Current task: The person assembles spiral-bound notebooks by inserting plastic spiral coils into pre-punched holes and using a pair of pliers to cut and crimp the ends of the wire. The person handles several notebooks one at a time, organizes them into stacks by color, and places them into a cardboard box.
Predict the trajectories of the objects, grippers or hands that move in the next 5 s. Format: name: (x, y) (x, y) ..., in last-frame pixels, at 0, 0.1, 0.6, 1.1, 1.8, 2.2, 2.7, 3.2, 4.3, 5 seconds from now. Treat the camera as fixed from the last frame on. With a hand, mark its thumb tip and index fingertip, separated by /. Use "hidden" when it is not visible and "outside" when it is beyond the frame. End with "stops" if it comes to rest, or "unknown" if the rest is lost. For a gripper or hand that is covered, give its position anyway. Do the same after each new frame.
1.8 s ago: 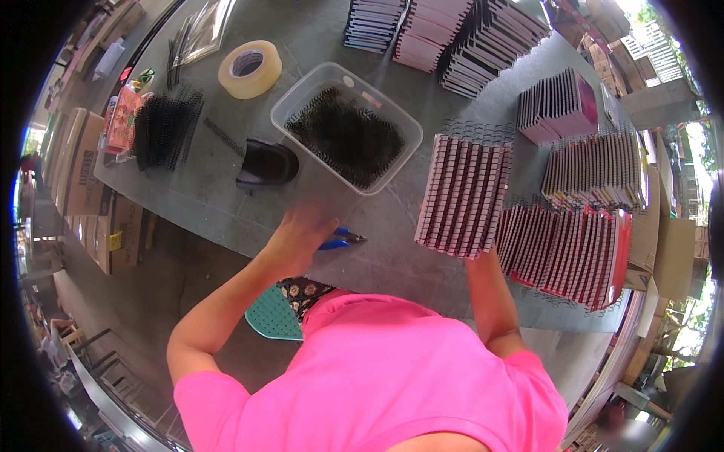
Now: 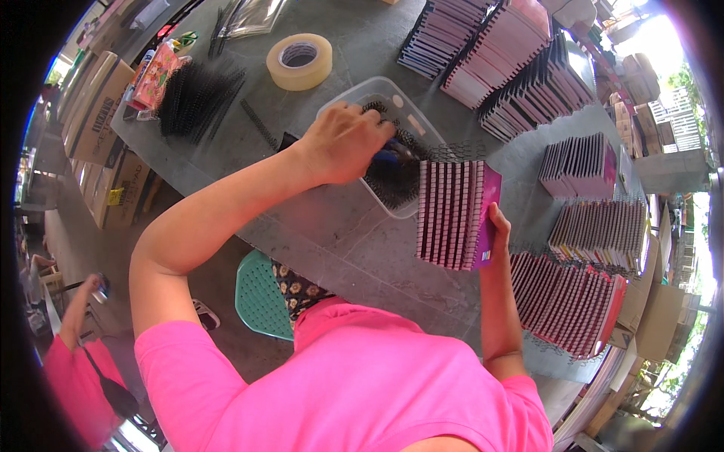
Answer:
blue-handled pliers: (388, 154) (384, 144) (400, 156) (400, 152) (404, 155) (404, 152) (404, 154) (399, 154) (407, 153) (405, 165)
left hand: (356, 160)/(379, 135) (359, 149)/(383, 121) (373, 156)/(400, 129) (372, 149)/(399, 123) (373, 160)/(397, 134) (378, 153)/(401, 127) (381, 158)/(402, 133) (372, 163)/(390, 137) (384, 158)/(405, 132) (383, 173)/(395, 150)
right hand: (494, 204)/(467, 197) (496, 200)/(469, 193) (493, 202)/(466, 195) (491, 198)/(465, 192) (487, 197)/(459, 194) (487, 196)/(462, 192) (487, 197)/(460, 195) (478, 198)/(459, 200) (473, 199)/(456, 200) (470, 202)/(450, 203)

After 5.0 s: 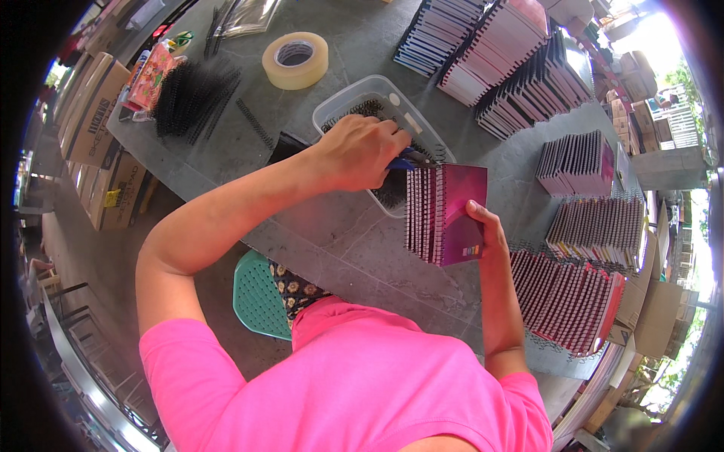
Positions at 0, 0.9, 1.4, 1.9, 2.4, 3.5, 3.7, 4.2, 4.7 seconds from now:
blue-handled pliers: (403, 163) (426, 116) (463, 156) (445, 168) (560, 258) (515, 236) (555, 270) (583, 276) (563, 270)
small bundle of purple spiral notebooks: (446, 214) (452, 215) (453, 227) (459, 232) (475, 247) (471, 243) stops
left hand: (381, 172)/(393, 148) (429, 148)/(419, 136) (432, 176)/(442, 158) (401, 166)/(385, 163) (438, 204)/(440, 234) (436, 217)/(417, 209) (453, 213)/(436, 239) (466, 219)/(439, 240) (464, 223)/(439, 242)
right hand: (468, 200)/(448, 201) (484, 199)/(460, 197) (491, 209)/(461, 203) (499, 218)/(471, 209) (506, 235)/(483, 218) stops

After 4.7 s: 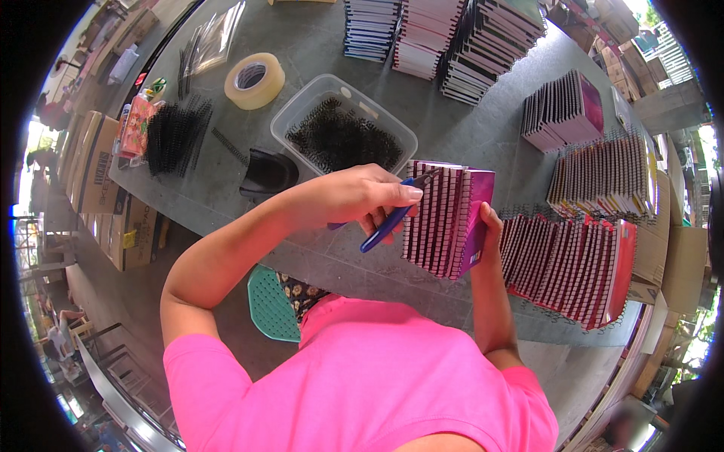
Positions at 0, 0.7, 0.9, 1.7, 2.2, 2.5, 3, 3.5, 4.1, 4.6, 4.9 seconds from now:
blue-handled pliers: (395, 208) (415, 193) (413, 194) (376, 243) (390, 252) stops
small bundle of purple spiral notebooks: (447, 218) (450, 224) (454, 222) (461, 247) (463, 253) (437, 273) (533, 192) (648, 104) (614, 99) (627, 106) (627, 106)
left hand: (415, 195)/(402, 221) (426, 199)/(406, 210) (422, 204)/(398, 197) (376, 249)/(372, 218) (441, 253)/(423, 212) (402, 270)/(438, 232) (462, 144)/(475, 153) (630, 75)/(623, 75) (606, 82)/(589, 85) (538, 171)/(524, 170) (548, 181)/(540, 173)
right hand: (487, 203)/(453, 192) (487, 208)/(454, 196) (486, 206)/(455, 198) (476, 229)/(455, 222) (468, 239)/(442, 236) (483, 265)/(443, 239) (505, 214)/(495, 198) (447, 259)/(494, 216) (508, 334)/(514, 317) (546, 285)/(552, 275) (554, 242)/(564, 235)

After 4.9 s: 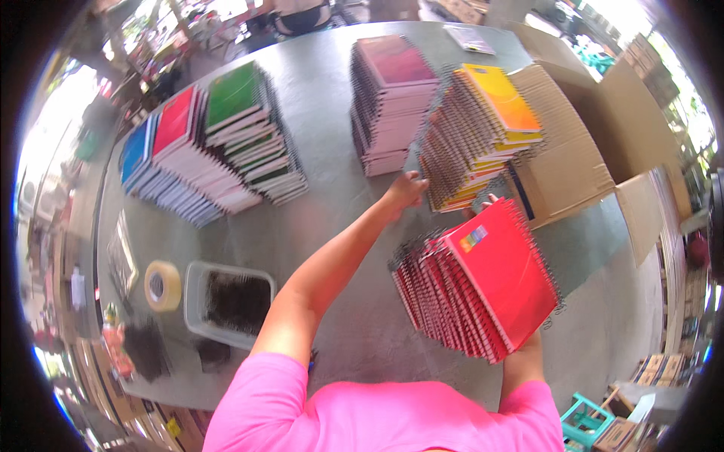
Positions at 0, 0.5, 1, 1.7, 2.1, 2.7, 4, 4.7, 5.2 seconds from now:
small bundle of purple spiral notebooks: (396, 72) (396, 72) (396, 72) (396, 72) (396, 72) (396, 72) (429, 70) (464, 64) (471, 75)
tall stack of purple spiral notebooks: (388, 127) (388, 127) (388, 127) (388, 127) (388, 127) (388, 127) (413, 122) (446, 113) (447, 116)
stack of yellow spiral notebooks: (477, 133) (477, 133) (459, 133) (483, 136) (505, 154) (535, 178) (536, 169) stops
open cardboard box: (579, 133) (573, 123) (551, 108) (539, 75) stops
left hand: (425, 185)/(418, 181) (427, 196)/(423, 188) (421, 199)/(417, 190) (432, 156)/(417, 162) (459, 172)/(439, 177) (488, 196)/(474, 196) (381, 112)/(396, 135) (416, 111)/(412, 121) (419, 123)/(420, 131)
right hand: (474, 231)/(480, 216) (529, 174)/(539, 166) (534, 176)/(540, 170) (491, 175)/(480, 169) (519, 191)/(501, 184) (549, 219)/(533, 211) (445, 63)/(447, 60) (483, 64)/(480, 51) (501, 54)/(495, 37)

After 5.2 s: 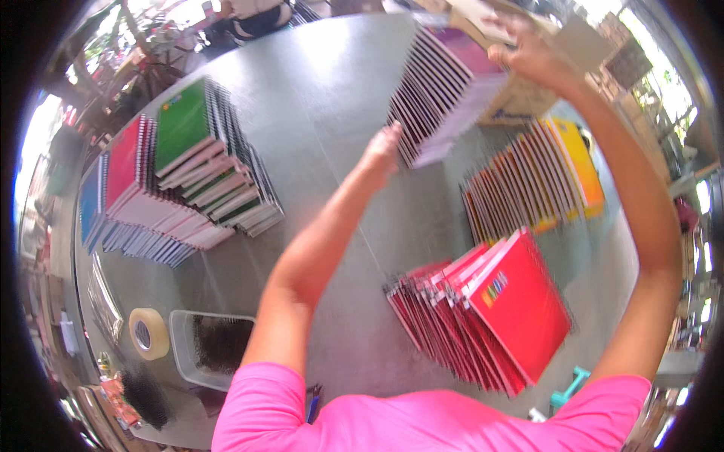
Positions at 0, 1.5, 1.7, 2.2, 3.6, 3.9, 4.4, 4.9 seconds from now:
bundle of red spiral notebooks: (515, 307) (512, 307) (504, 307) (518, 302) (512, 304) (524, 317) (389, 398) (297, 396)
left hand: (396, 126)/(396, 133) (506, 322)/(460, 248) (447, 326)/(409, 264) (501, 316)/(484, 294) (476, 311)/(476, 305) (503, 325)/(498, 313) (313, 409)/(292, 317) (247, 399)/(214, 364)
right hand: (491, 45)/(482, 25) (560, 278)/(527, 231) (561, 243)/(519, 245) (544, 258)/(517, 260) (550, 255)/(514, 250) (577, 277)/(532, 266) (481, 344)/(405, 332) (334, 339)/(292, 353)

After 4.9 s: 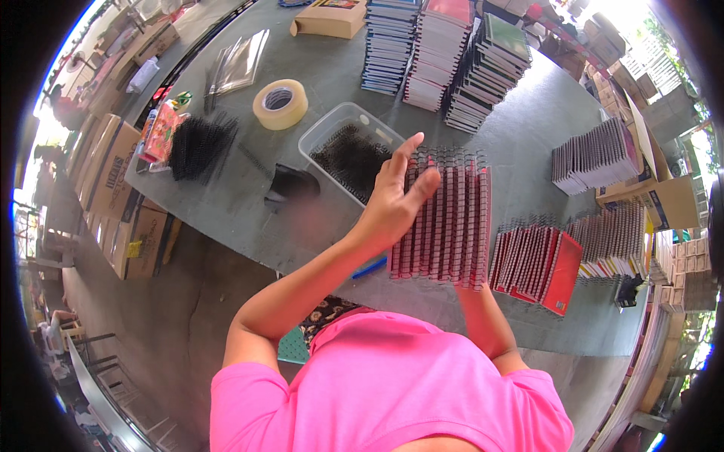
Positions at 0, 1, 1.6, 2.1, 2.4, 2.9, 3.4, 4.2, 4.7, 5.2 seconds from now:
blue-handled pliers: (369, 267) (383, 263) (377, 171) (372, 174) (369, 178) (374, 173) (378, 164) (379, 167) (388, 165) (385, 160)
bundle of red spiral notebooks: (443, 220) (464, 225) (452, 212) (445, 209) (443, 211) (440, 208) stops
left hand: (436, 177)/(419, 142) (367, 279)/(381, 252) (360, 183)/(374, 151) (356, 182)/(367, 158) (348, 185)/(358, 165) (350, 182)/(362, 162) (355, 169)/(368, 149) (357, 175)/(366, 154) (362, 177)/(374, 154) (364, 165)/(377, 143)
right hand: (490, 212)/(455, 196) (495, 220)/(477, 211) (498, 194)/(462, 188) (487, 190)/(454, 185) (482, 191)/(452, 187) (481, 188)/(450, 185) stops

